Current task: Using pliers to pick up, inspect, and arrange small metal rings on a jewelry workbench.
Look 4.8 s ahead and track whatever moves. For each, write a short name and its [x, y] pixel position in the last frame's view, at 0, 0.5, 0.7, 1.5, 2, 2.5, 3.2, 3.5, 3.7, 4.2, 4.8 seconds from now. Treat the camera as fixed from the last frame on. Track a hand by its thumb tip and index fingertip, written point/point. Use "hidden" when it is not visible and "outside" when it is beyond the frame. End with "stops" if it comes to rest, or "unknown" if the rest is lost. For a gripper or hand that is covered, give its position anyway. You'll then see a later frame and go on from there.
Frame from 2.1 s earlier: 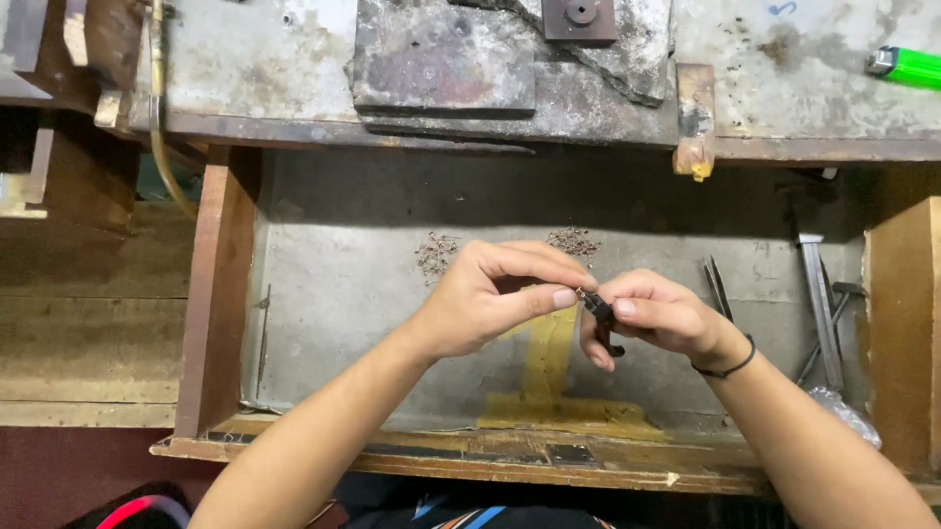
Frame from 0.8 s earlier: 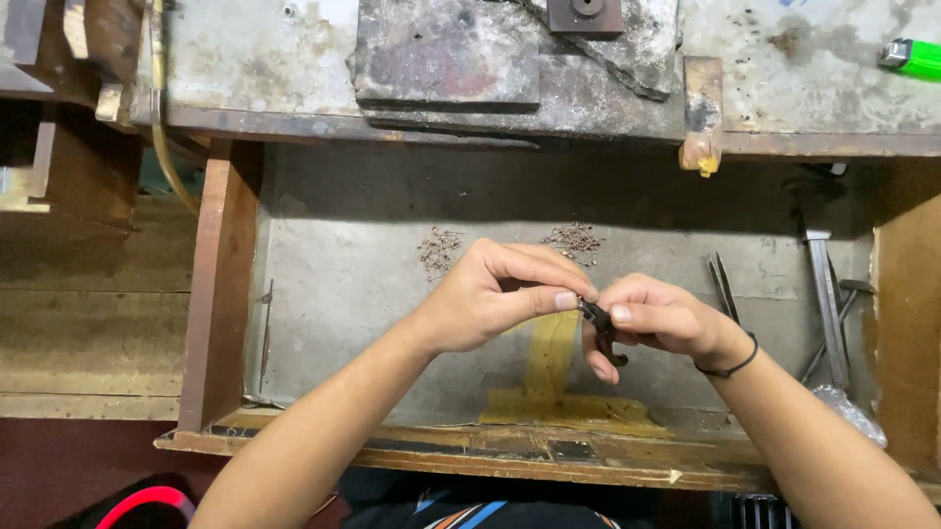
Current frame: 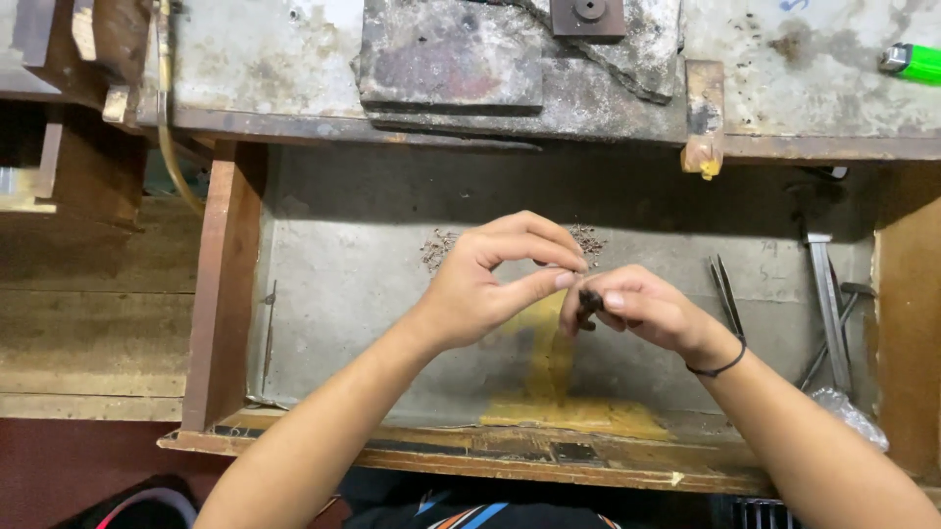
small pliers with brown handles: [590, 304] [590, 266] [588, 267] [586, 263] [589, 250] [610, 240] [618, 219] [630, 217] [623, 215] [613, 212] [627, 232]
tiny metal ring piece: [578, 273] [568, 251] [568, 250] [564, 250] hidden hidden hidden hidden hidden hidden hidden
left hand: [572, 278]/[584, 262] [559, 246]/[571, 239] [559, 245]/[573, 241] [555, 246]/[565, 241] [537, 235]/[544, 233] [496, 237]/[503, 234] [452, 253]/[459, 253] [457, 261]/[463, 256] [458, 263]/[465, 255] [498, 259]/[498, 237] [547, 258]/[552, 222]
right hand: [605, 297]/[600, 337] [600, 259]/[597, 309] [597, 259]/[595, 306] [587, 255]/[610, 302] [588, 247]/[585, 285] [596, 244]/[626, 275] [606, 244]/[630, 265] [621, 231]/[634, 218] [622, 227]/[623, 205] [608, 230]/[615, 217] [614, 264]/[613, 254]

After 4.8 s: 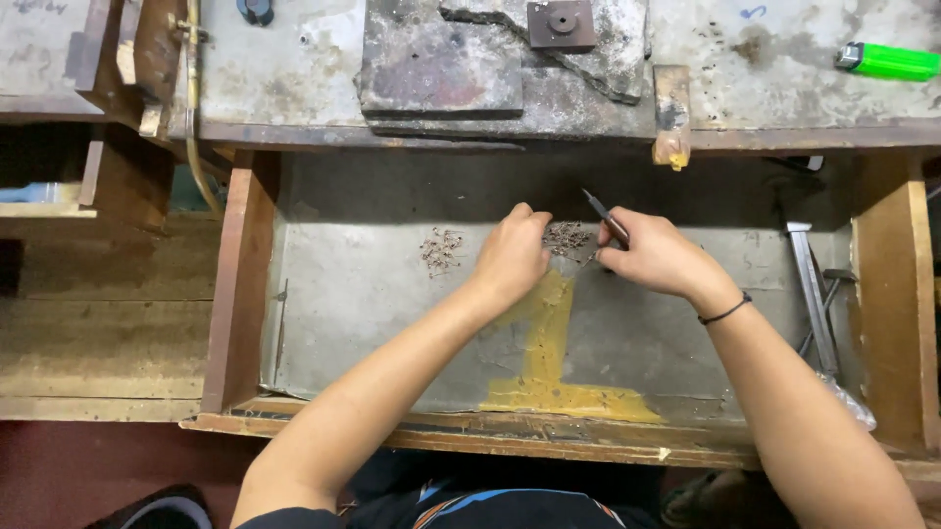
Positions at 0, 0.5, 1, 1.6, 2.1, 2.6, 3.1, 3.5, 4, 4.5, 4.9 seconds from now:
small pliers with brown handles: [613, 225] [618, 208] [605, 213] [616, 207] [656, 219] [661, 175] [630, 184] [625, 180] [615, 187] [616, 167] [621, 168]
thin metal wire piece: hidden hidden hidden hidden hidden hidden hidden [476, 201] [481, 191] [495, 186] [497, 182]
left hand: [540, 253]/[545, 219] [564, 257]/[566, 208] [559, 246]/[566, 210] [490, 220]/[497, 205] [447, 265]/[452, 261] [465, 231]/[471, 227] [466, 210]/[482, 198] [465, 203]/[480, 191] [470, 195]/[476, 189] [485, 203]/[490, 188] [494, 201]/[495, 186]
right hand: [602, 255]/[602, 247] [609, 234]/[605, 223] [599, 235]/[597, 224] [609, 230]/[604, 220] [641, 224]/[662, 235] [663, 179]/[640, 194] [627, 195]/[616, 193] [603, 213]/[608, 187] [600, 218]/[600, 206] [601, 215]/[598, 183] [606, 210]/[614, 191]

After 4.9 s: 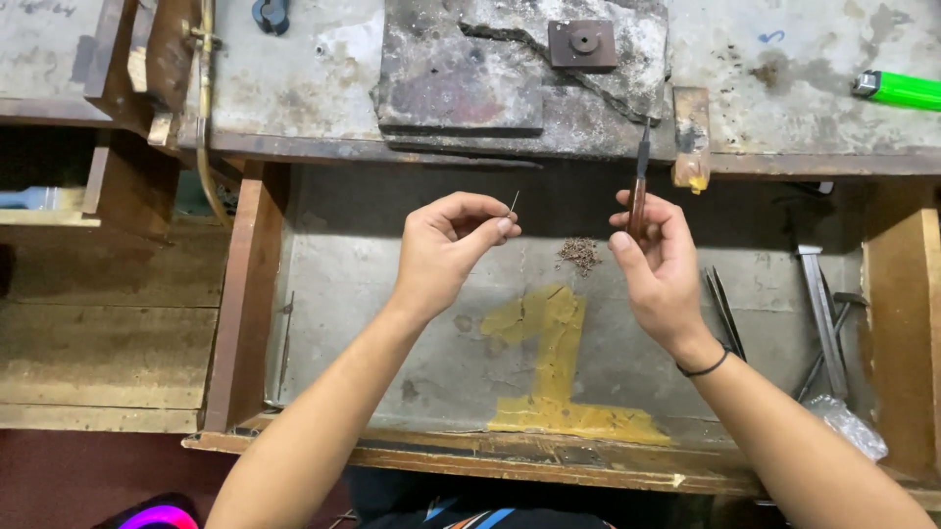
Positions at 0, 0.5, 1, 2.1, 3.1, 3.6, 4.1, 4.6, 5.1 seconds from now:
small pliers with brown handles: [638, 191] [637, 201] [600, 250] [603, 252] [602, 252] [617, 240] [612, 245] stops
thin metal wire piece: [513, 204] [543, 200] [534, 195] [559, 218] [556, 226] [558, 223] [560, 221] [569, 226] [571, 226]
left hand: [510, 223]/[511, 208] [537, 220]/[538, 207] [533, 215]/[529, 204] [556, 234]/[554, 220] [552, 234]/[550, 223] [552, 236]/[550, 223] [561, 240]/[556, 215] [558, 248]/[561, 217] [556, 249]/[561, 218]
right hand: [622, 233]/[629, 213] [616, 235]/[626, 219] [597, 251]/[609, 278] [596, 253]/[611, 288] [587, 252]/[614, 280] [605, 241]/[622, 272] [601, 245]/[622, 282] stops

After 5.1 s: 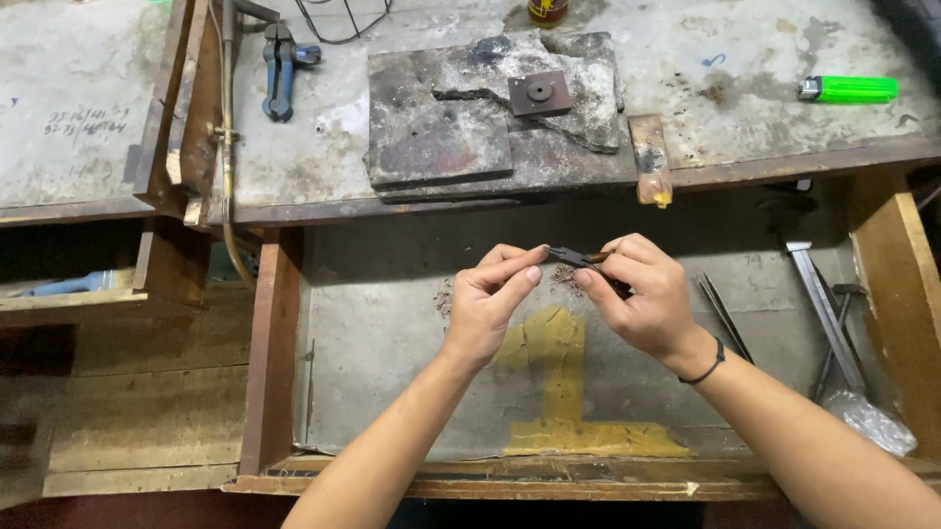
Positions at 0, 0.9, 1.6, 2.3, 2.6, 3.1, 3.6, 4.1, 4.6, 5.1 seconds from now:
small pliers with brown handles: [593, 264] [593, 263] [610, 246] [594, 252] [578, 268] [579, 273] stops
thin metal wire piece: [547, 250] [549, 253] [549, 262] [562, 274] [561, 273] [546, 261] [542, 255] stops
left hand: [536, 272]/[537, 244] [542, 278]/[539, 248] [549, 279]/[533, 225] [558, 285]/[557, 268] [558, 278]/[557, 260] [543, 267]/[544, 250] [541, 265]/[538, 247] stops
right hand: [580, 265]/[603, 295] [582, 262]/[605, 287] [588, 264]/[608, 280] [572, 268]/[577, 276] [556, 287]/[563, 290] [573, 281]/[580, 310] [578, 276]/[592, 309] [577, 277]/[587, 314] stops

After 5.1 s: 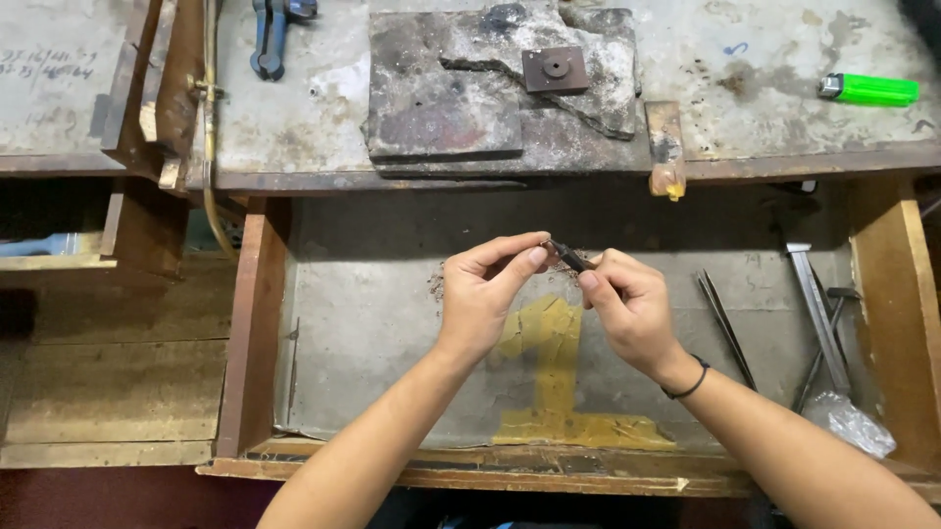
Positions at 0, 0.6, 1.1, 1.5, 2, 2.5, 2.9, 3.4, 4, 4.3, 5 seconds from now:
small pliers with brown handles: [585, 267] [582, 271] [590, 266] [590, 271] [588, 268] [571, 289] [578, 293] [577, 293] [571, 281] [578, 274] [585, 273]
right hand: [586, 269]/[591, 310] [585, 274]/[583, 311] [588, 270]/[597, 302] [592, 277]/[597, 308] [579, 275]/[592, 301] [588, 282]/[599, 327] [593, 284]/[606, 327] [593, 283]/[610, 324] [582, 277]/[582, 320] [585, 275]/[577, 309] [578, 273]/[596, 308]

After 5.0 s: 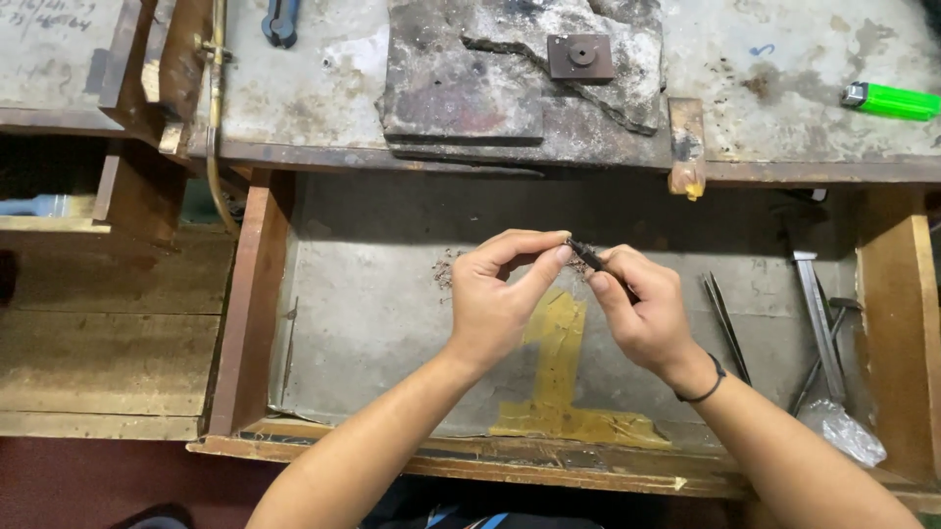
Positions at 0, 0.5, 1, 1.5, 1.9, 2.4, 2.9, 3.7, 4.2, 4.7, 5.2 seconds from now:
small pliers with brown handles: [601, 267] [595, 274] [605, 271] [596, 273] [598, 276] [600, 287] [607, 315] [617, 344] [606, 289] [583, 270] [585, 278]
thin metal wire piece: [569, 242] [577, 248] [573, 248] [577, 248] [578, 253] [583, 267] [591, 298] [594, 329] [576, 264] [560, 241] [562, 247]
left hand: [566, 251]/[563, 231] [576, 260]/[572, 241] [573, 261]/[567, 246] [573, 259]/[570, 244] [575, 259]/[575, 243] [577, 264]/[581, 249] [587, 299]/[598, 282] [590, 330]/[605, 317] [573, 272]/[578, 254] [557, 248]/[557, 237] [560, 261]/[562, 250]
right hand: [595, 267]/[609, 303] [606, 268]/[623, 316] [598, 270]/[612, 305] [600, 273]/[619, 315] [603, 277]/[629, 314] [605, 284]/[630, 321] [619, 316]/[642, 344] [623, 332]/[647, 363] [621, 291]/[641, 320] [593, 268]/[607, 313] [592, 275]/[580, 307]

